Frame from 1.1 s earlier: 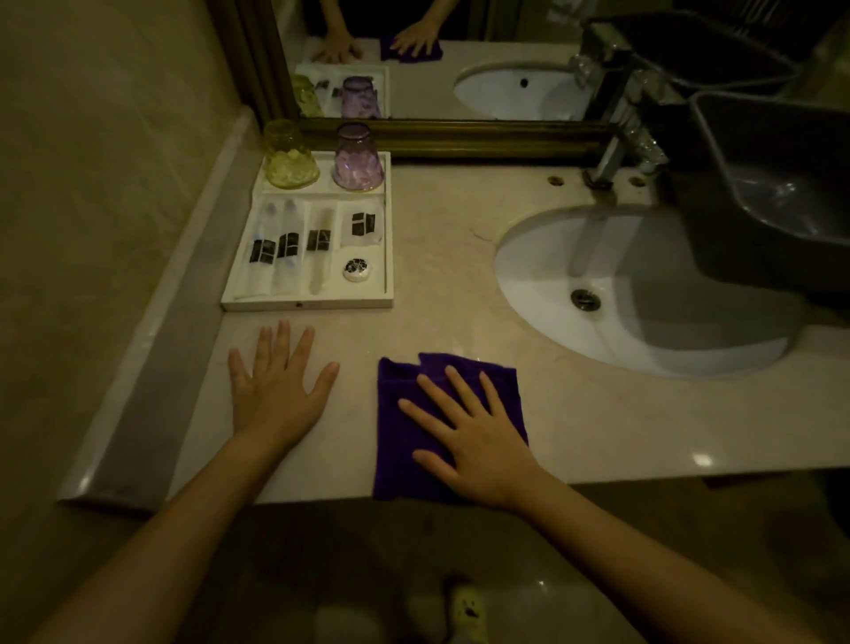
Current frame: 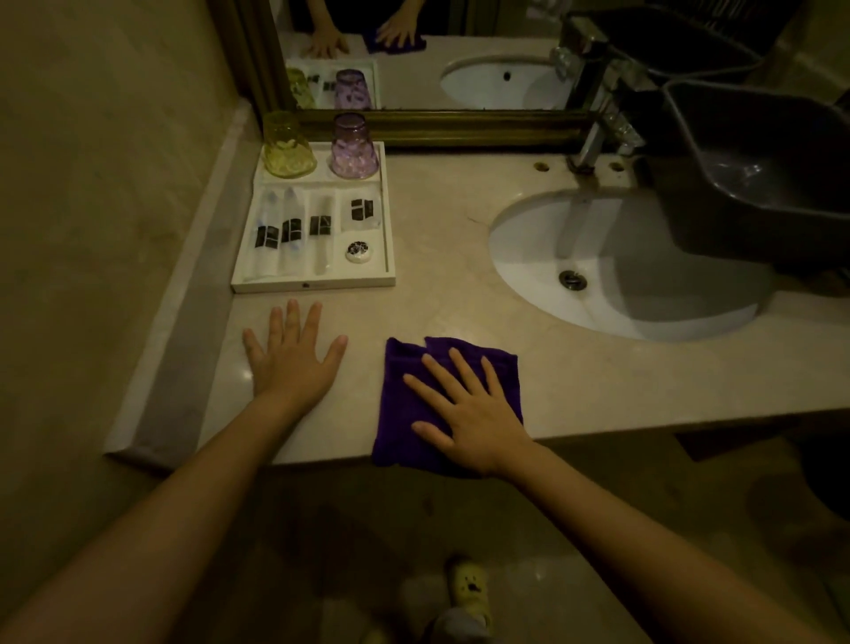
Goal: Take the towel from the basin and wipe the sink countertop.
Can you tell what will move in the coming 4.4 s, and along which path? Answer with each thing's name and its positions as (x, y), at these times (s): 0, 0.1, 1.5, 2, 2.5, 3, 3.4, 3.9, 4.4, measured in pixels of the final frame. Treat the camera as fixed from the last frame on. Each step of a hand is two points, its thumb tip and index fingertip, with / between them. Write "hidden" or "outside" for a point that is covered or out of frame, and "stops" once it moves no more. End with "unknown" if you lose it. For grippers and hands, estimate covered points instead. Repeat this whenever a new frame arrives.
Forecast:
purple towel: (446, 405) (447, 406) (416, 372) (433, 353) (426, 327) (378, 391) (415, 410) (668, 270) outside
left hand: (341, 336)/(314, 299) (373, 338)/(361, 294) (357, 329)/(358, 299) (316, 345)/(301, 309) (313, 345)/(302, 309) (367, 387)/(363, 330) (419, 423)/(418, 381) (673, 280)/(664, 259) outside/(845, 126)
right hand: (413, 421)/(406, 371) (424, 400)/(422, 351) (416, 348)/(406, 318) (413, 364)/(396, 330) (397, 331)/(396, 300) (386, 407)/(375, 351) (434, 425)/(427, 389) (683, 290)/(671, 268) outside

